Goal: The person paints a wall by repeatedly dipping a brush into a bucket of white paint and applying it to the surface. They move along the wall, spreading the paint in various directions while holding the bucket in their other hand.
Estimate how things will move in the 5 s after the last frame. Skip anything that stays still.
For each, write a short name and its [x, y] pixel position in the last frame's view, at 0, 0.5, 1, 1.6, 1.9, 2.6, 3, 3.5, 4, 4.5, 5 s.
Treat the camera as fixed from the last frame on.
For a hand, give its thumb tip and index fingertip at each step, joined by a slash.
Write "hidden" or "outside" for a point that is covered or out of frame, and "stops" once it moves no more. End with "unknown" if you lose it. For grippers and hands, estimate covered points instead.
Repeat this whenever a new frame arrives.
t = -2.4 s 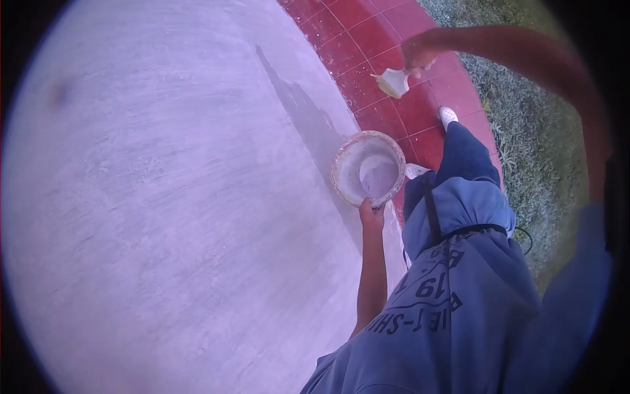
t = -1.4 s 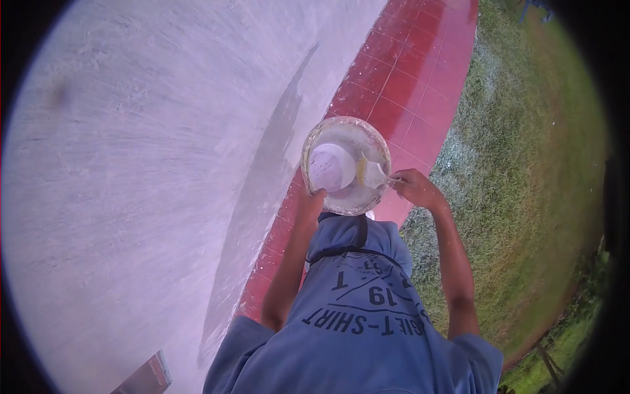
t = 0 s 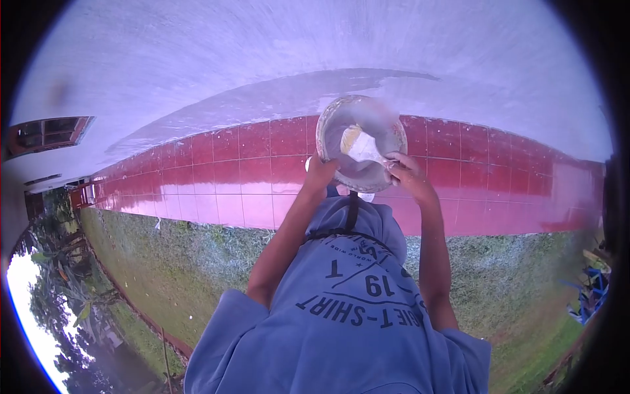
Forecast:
round plastic paint bucket: [361, 144] [247, 144] [177, 182] [181, 179] [180, 172] [179, 165] [180, 155] [187, 160] [192, 156] stops
white paintbrush: [365, 149] [331, 126] [273, 75] [355, 79] [255, 84] [302, 73] [364, 70] [277, 88] [462, 102] [372, 49] [257, 63]
left hand: [338, 163]/[337, 147] [236, 168]/[237, 161] [168, 199]/[171, 199] [169, 194]/[174, 193] [169, 187]/[175, 186] [170, 184]/[173, 183] [171, 176]/[175, 175] [178, 183]/[180, 183] [183, 180]/[187, 181] [190, 180]/[188, 186] [193, 182]/[188, 183]
right hand: [387, 164]/[382, 162] [338, 140]/[335, 135] [266, 84]/[273, 79] [336, 80]/[346, 75] [254, 95]/[261, 86] [294, 84]/[303, 79] [370, 83]/[373, 76] [302, 89]/[310, 80] [436, 86]/[448, 91] [374, 61]/[378, 52] [273, 70]/[277, 58]

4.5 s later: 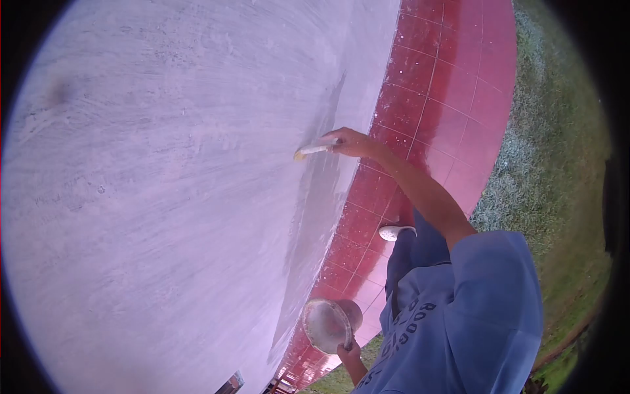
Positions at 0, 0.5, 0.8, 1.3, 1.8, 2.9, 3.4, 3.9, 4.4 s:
round plastic paint bucket: [331, 325] [333, 326] [326, 297] [332, 236] [342, 215] [348, 203] [339, 250] [353, 261] [350, 270]
white paintbrush: [315, 149] [290, 255] [324, 263] [350, 221] [347, 198] [371, 114] [322, 157] [315, 163] [308, 168]
left hand: [347, 337]/[350, 341] [351, 338]/[348, 341] [335, 320]/[328, 315] [334, 271]/[322, 261] [348, 253]/[336, 245] [353, 242]/[341, 229] [349, 277]/[345, 271] [358, 286]/[352, 282] [358, 292]/[356, 289]
right hand: [329, 153]/[320, 142] [303, 246]/[293, 235] [338, 262]/[337, 261] [358, 224]/[364, 223] [355, 200]/[364, 199] [389, 120]/[379, 116] [338, 157]/[329, 148] [370, 32]/[369, 30] [325, 171]/[314, 166]

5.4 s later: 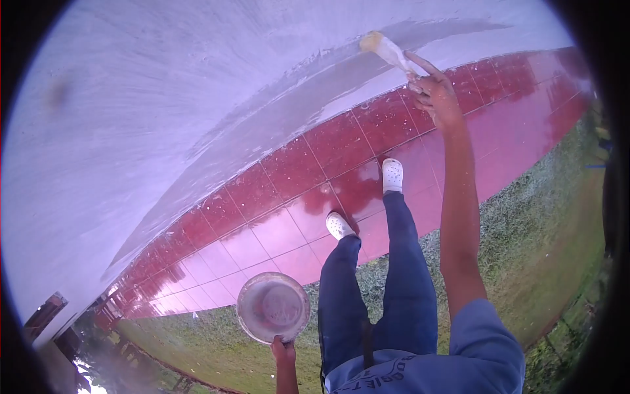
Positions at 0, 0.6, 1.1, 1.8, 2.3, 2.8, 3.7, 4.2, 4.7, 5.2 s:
round plastic paint bucket: [273, 308] [272, 310] [278, 316] [294, 330] [294, 329] [293, 327] [279, 299] [357, 345] [369, 383] [412, 360]
white paintbrush: [392, 54] [207, 190] [372, 80] [281, 113] [167, 236] [435, 69] [463, 278] [428, 379] [388, 326] [382, 368]
left hand: [281, 336]/[274, 328] [282, 337]/[274, 329] [295, 340]/[284, 332] [306, 349]/[300, 345] [305, 347]/[302, 343] [310, 344]/[304, 342] [281, 334]/[271, 316] [317, 370]/[305, 353] outside/[314, 384] [349, 385]/[342, 365]
right hand: [409, 78]/[403, 59] [225, 196]/[221, 176] [359, 86]/[360, 81] [284, 133]/[290, 115] [176, 229]/[172, 221] [420, 78]/[419, 76] [462, 293]/[457, 283] [457, 390]/[451, 374] [409, 342]/[411, 319] [417, 374]/[411, 356]

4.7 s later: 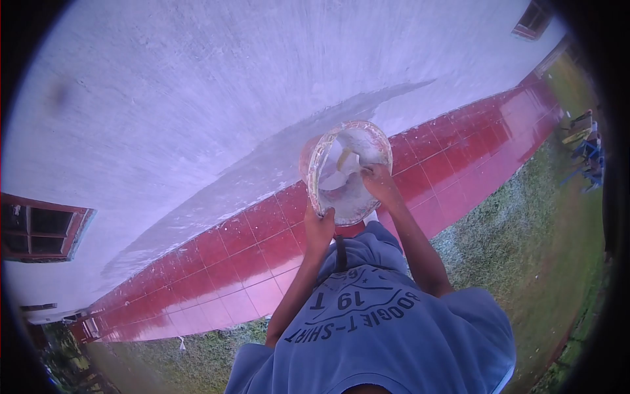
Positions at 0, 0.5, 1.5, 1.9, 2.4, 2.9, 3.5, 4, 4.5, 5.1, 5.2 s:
round plastic paint bucket: [346, 172] [365, 169] [380, 156] [372, 169] [379, 167] [380, 167] [373, 177] [366, 180] [366, 183] [363, 191] [363, 190]
white paintbrush: [351, 164] [350, 164] [445, 143] [451, 83] [449, 79] [402, 106] [436, 85] [420, 92] [380, 110] [384, 111] [385, 111]
left hand: [330, 210]/[321, 192] [340, 198]/[335, 181] [378, 173]/[366, 166] [376, 178]/[362, 174] [387, 173]/[370, 169] [389, 172]/[372, 169] [385, 183]/[369, 184] [380, 187]/[363, 189] [381, 190]/[366, 194] [376, 199]/[362, 202] [375, 198]/[362, 201]
right hand: [363, 170]/[363, 168] [368, 170]/[363, 166] [448, 148]/[445, 148] [448, 90]/[448, 88] [456, 87]/[454, 84] [407, 114]/[403, 106] [431, 92]/[437, 90] [426, 99]/[422, 96] [382, 119]/[383, 113] [444, 98]/[448, 96] [426, 98]/[431, 97]

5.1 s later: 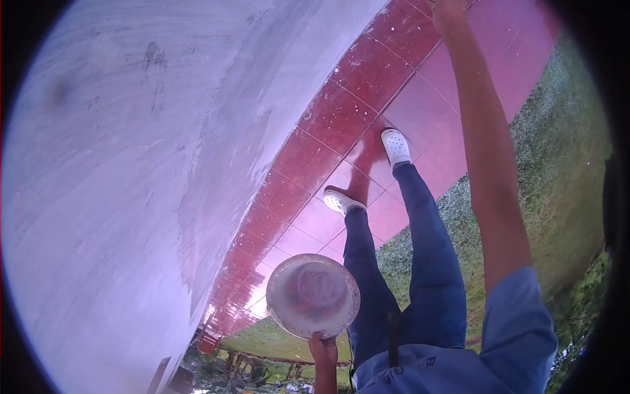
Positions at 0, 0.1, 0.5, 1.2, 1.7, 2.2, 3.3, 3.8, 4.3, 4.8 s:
round plastic paint bucket: [313, 296] [311, 296] [305, 297] [313, 282] [316, 282] [314, 290] [311, 302] [304, 308] [289, 314] [281, 310]
white paintbrush: [263, 138] [265, 137] [273, 132] [270, 124] [250, 178] [234, 228] [277, 129] [257, 151] [277, 131] [237, 247]
left hand: [323, 333]/[314, 320] [322, 333]/[313, 320] [316, 333]/[306, 320] [321, 323]/[312, 309] [323, 321]/[314, 309] [322, 323]/[314, 311] [325, 331]/[321, 322] [318, 335]/[316, 326] [300, 337]/[300, 330] [291, 334]/[290, 325]
right hand: outside outside [310, 140]/[289, 124] [297, 156]/[289, 118] [411, 3]/outside [266, 234]/[245, 215] [304, 137]/[286, 117] [267, 180]/[273, 153] [306, 137]/[292, 118] [263, 243]/[247, 229]

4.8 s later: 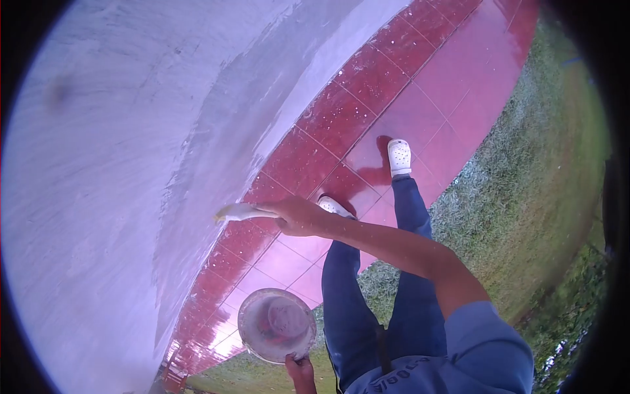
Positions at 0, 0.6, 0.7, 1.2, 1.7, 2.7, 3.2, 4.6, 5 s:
round plastic paint bucket: [277, 325] [281, 332] [282, 331] [309, 344] [332, 348] outside outside outside outside
white paintbrush: [241, 212] [303, 67] [242, 169] [442, 44] [495, 213] outside [488, 391] [480, 367] [467, 374]
left hand: [292, 354]/[288, 344] [301, 357]/[295, 349] [296, 356]/[294, 349] [331, 360]/[330, 356] [362, 355]/[355, 355] outside outside outside outside
right hand: [277, 208]/[260, 186] [300, 113]/[314, 81] [261, 203]/[249, 174] [421, 74]/[425, 56] [497, 227]/[499, 214] outside outside/[497, 383] [499, 363]/[489, 355] [489, 367]/[476, 358]

